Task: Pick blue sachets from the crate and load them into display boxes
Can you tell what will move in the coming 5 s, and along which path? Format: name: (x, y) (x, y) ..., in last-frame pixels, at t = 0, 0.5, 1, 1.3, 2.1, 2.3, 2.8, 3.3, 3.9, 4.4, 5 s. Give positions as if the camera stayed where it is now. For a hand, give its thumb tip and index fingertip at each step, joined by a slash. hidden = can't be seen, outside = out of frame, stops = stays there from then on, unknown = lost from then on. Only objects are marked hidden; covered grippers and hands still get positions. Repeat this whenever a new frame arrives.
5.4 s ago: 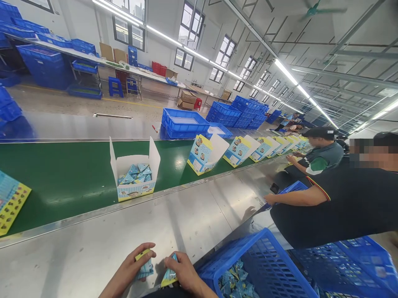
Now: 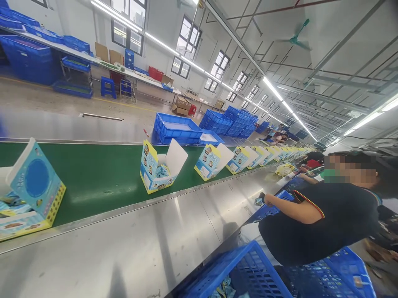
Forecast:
blue and yellow sachet: hidden (239, 241) (200, 253) (202, 249) (221, 235) (226, 232) (236, 225) (244, 217) (257, 193) (259, 190) (260, 185)
blue and yellow sachet: hidden (245, 262) (209, 271) (211, 265) (231, 246) (235, 242) (245, 234) (253, 225) (262, 203) (264, 198) (264, 191)

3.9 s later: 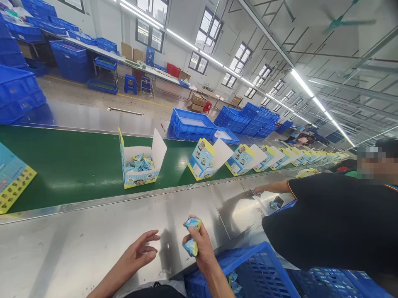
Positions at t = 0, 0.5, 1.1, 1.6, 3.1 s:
blue and yellow sachet: (193, 223) (206, 215) (217, 204) (227, 202) (245, 167)
blue and yellow sachet: (191, 247) (207, 233) (219, 216) (215, 208) (240, 152)
left hand: (153, 248)/(158, 233) (178, 235)/(178, 226) (216, 221)/(211, 212) (221, 209)/(214, 204) (238, 151)/(240, 152)
right hand: (187, 228)/(187, 220) (201, 218)/(200, 214) (219, 203)/(214, 201) (230, 200)/(224, 199) (245, 164)/(243, 168)

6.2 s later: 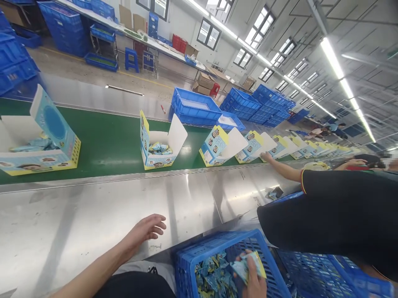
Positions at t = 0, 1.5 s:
left hand: (164, 215)/(166, 219) (162, 183)/(155, 183)

